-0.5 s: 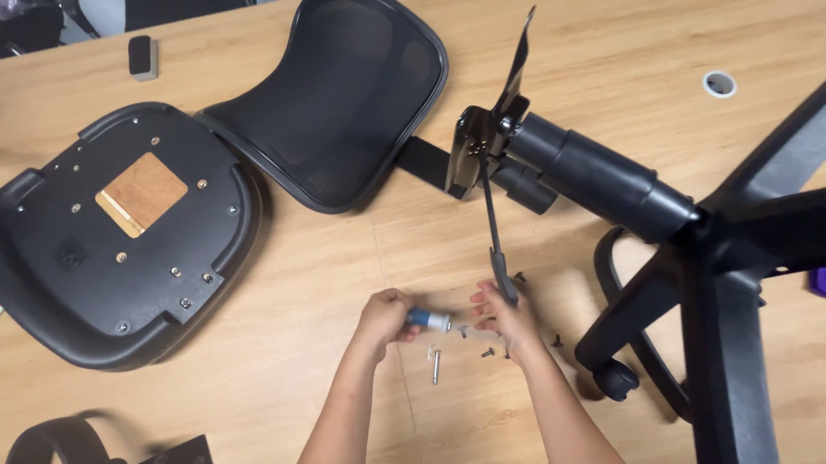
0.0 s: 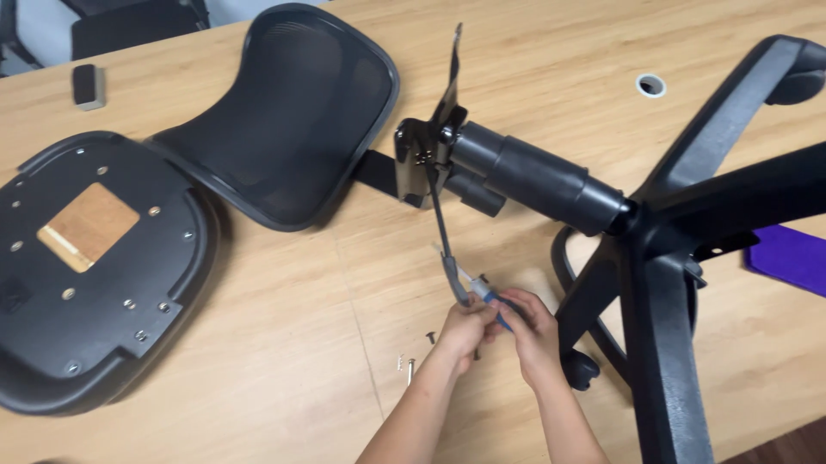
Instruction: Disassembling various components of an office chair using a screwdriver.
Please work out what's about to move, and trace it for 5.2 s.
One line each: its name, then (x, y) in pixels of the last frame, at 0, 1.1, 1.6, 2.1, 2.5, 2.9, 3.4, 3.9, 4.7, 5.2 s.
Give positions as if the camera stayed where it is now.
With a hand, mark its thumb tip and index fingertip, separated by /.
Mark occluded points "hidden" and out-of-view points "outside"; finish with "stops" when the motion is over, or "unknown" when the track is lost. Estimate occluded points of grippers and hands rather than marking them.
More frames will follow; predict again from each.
blue-handled screwdriver: (485, 291) (458, 276) (463, 304) (497, 340) (511, 328) (521, 329) (543, 338) (535, 335) (450, 291) (457, 238)
black office chair frame with wheeled base and backrest: (488, 151) (488, 151) (488, 151) (488, 151) (488, 151) (488, 151) (488, 151) (488, 151) (535, 101) (554, 112)
left hand: (493, 301)/(492, 300) (412, 248)/(420, 246) (409, 286)/(416, 287) (446, 311)/(453, 310) (474, 301)/(481, 302) (488, 288)/(496, 283) (506, 276)/(516, 277) (527, 262)/(538, 260) (428, 221)/(438, 234) (435, 189)/(436, 198)
right hand: (503, 306)/(503, 291) (495, 292)/(487, 275) (561, 332)/(558, 322) (573, 331)/(565, 310) (568, 306)/(560, 299) (583, 305)/(581, 276) (603, 331)/(585, 315) (617, 256)/(607, 241) (506, 130)/(504, 128) (542, 122)/(540, 127)

